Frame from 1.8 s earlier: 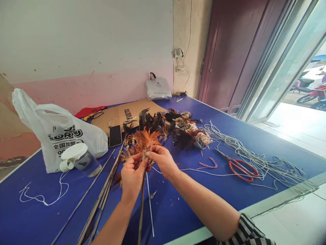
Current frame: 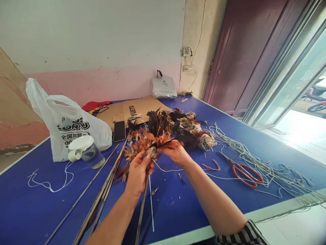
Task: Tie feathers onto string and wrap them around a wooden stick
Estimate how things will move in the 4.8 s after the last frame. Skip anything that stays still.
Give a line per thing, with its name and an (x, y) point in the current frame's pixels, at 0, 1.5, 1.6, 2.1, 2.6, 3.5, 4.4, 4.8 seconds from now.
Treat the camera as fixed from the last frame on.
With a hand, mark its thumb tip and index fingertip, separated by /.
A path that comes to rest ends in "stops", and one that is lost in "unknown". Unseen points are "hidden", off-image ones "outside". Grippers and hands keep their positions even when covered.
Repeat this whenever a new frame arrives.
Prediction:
wooden stick with feathered tip: (147, 175) (146, 177) (146, 178) (143, 175) (140, 180) (153, 225) (108, 184) (106, 191)
white binding string: (178, 170) (178, 170) (178, 170) (197, 171) (195, 171) (196, 190) (212, 205) (232, 220)
small bunch of orange feathers: (162, 142) (157, 138) (156, 137) (148, 136) (146, 136) (168, 151) (138, 140) (127, 124)
left hand: (152, 155)/(151, 153) (153, 154)/(152, 156) (153, 155)/(152, 156) (148, 152)/(147, 154) (146, 152)/(144, 153) (166, 184)/(169, 181) (123, 157)/(126, 153) (122, 149)/(124, 150)
right hand: (159, 151)/(155, 149) (150, 149)/(156, 153) (151, 149)/(156, 153) (151, 151)/(148, 147) (149, 160)/(144, 162) (166, 170)/(167, 175) (136, 177)/(133, 182) (136, 169)/(135, 169)

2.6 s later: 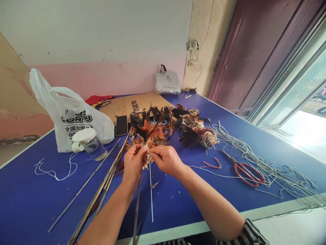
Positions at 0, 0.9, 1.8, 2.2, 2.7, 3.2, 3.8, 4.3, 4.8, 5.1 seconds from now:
wooden stick with feathered tip: (141, 174) (153, 217) (111, 176) (108, 182) (94, 177) (112, 198) (107, 217) (124, 188) (130, 186) (137, 188)
white binding string: (196, 167) (195, 185) (212, 199) (232, 214) (153, 167) (153, 175) (152, 183) (207, 195) (205, 192) (212, 193)
small bunch of orange feathers: (148, 131) (171, 146) (141, 135) (130, 118) (159, 159) (163, 176) (178, 211) (146, 153) (140, 147) (147, 144)
left hand: (148, 146)/(146, 148) (168, 179)/(171, 176) (125, 150)/(128, 147) (124, 142)/(127, 144) (133, 166)/(137, 166) (138, 186)/(141, 184) (150, 202)/(152, 209) (140, 169)/(142, 171) (143, 162)/(144, 166) (149, 162)/(149, 166)
right hand: (151, 154)/(146, 157) (168, 166)/(169, 171) (137, 170)/(134, 175) (138, 162)/(136, 162) (161, 174)/(159, 177) unknown

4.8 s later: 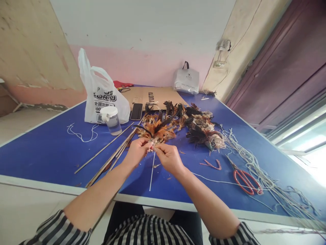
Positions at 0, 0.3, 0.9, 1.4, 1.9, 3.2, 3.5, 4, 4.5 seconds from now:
wooden stick with feathered tip: (140, 157) (146, 158) (144, 152) (141, 149) (143, 151) (147, 150) (145, 151) (141, 151) (144, 150)
white binding string: (201, 176) (207, 178) (178, 148) (177, 156) (174, 156) (194, 162) (195, 163) (196, 158) (209, 170)
small bunch of orange feathers: (153, 129) (160, 128) (148, 118) (140, 119) (144, 122) hidden hidden hidden hidden
small bunch of orange feathers: hidden hidden (168, 133) (168, 133) (163, 133) (160, 124) (160, 124) (155, 124) (160, 123)
left hand: (154, 142)/(153, 145) (159, 142)/(158, 145) (150, 135)/(153, 132) (145, 135)/(148, 131) (148, 137)/(151, 132) (153, 137)/(153, 137) (151, 137)/(151, 136) (147, 137)/(144, 136) (150, 137)/(149, 137)
right hand: (155, 149)/(152, 152) (165, 148)/(160, 150) (182, 145)/(183, 150) (168, 139)/(169, 142) (166, 137)/(167, 140) (159, 132)/(160, 133) (157, 134)/(157, 132) (154, 138)/(155, 136) (156, 136)/(156, 137)

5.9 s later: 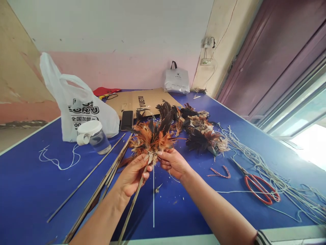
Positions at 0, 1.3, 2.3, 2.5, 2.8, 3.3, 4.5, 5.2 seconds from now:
wooden stick with feathered tip: (143, 177) (143, 176) (144, 177) (143, 176) (142, 176) (139, 173) (134, 184) (136, 189)
white binding string: (222, 192) (222, 192) (222, 192) (222, 192) (224, 192) (211, 189) hidden (217, 207)
small bunch of orange feathers: (162, 143) (161, 142) (161, 144) (161, 144) (160, 142) (152, 141) hidden hidden
left hand: (151, 159)/(149, 159) (151, 157)/(152, 156) (150, 157)/(150, 158) (147, 159)/(150, 160) (147, 157)/(148, 155) (147, 154)/(144, 154) (153, 168)/(155, 165) (153, 168)/(153, 164)
right hand: (158, 153)/(162, 155) (156, 154)/(157, 154) (154, 156)/(155, 155) (154, 156)/(154, 154) (156, 153)/(155, 151) (152, 158)/(149, 161) unknown

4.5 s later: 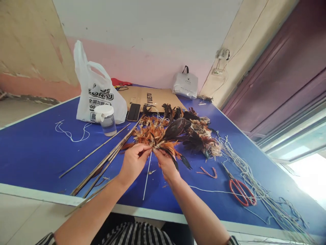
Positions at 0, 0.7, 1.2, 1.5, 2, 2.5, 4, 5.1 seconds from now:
wooden stick with feathered tip: (135, 159) (136, 164) (136, 163) (129, 165) (123, 170) (128, 165) (137, 171) (127, 176)
white binding string: hidden (198, 189) (198, 188) (193, 183) (194, 182) hidden (199, 185) (194, 182)
left hand: (153, 150)/(154, 149) (152, 151)/(153, 149) (151, 152)/(154, 148) (146, 150)/(151, 146) (143, 156)/(149, 154) (140, 157)/(142, 152) (150, 154)/(148, 152) (140, 157)/(139, 156)

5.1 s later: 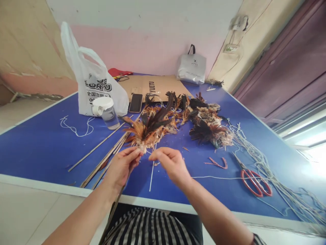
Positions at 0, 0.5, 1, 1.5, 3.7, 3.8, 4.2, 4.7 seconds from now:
wooden stick with feathered tip: (130, 169) (140, 152) (139, 150) (139, 151) (114, 169) (125, 172) (125, 181) (124, 182)
white binding string: (204, 177) (166, 150) (161, 149) (166, 148) (187, 167) (187, 175) (195, 186) (189, 176)
left hand: (143, 150)/(143, 149) (150, 131)/(150, 132) (147, 132)/(148, 131) (147, 134)/(148, 132) (128, 148)/(127, 150) (140, 152)/(139, 153) (135, 166)/(134, 166) (133, 170)/(132, 169)
right hand: (158, 151)/(154, 162) (166, 140)/(168, 142) (162, 138)/(163, 140) (170, 141)/(170, 143) unknown

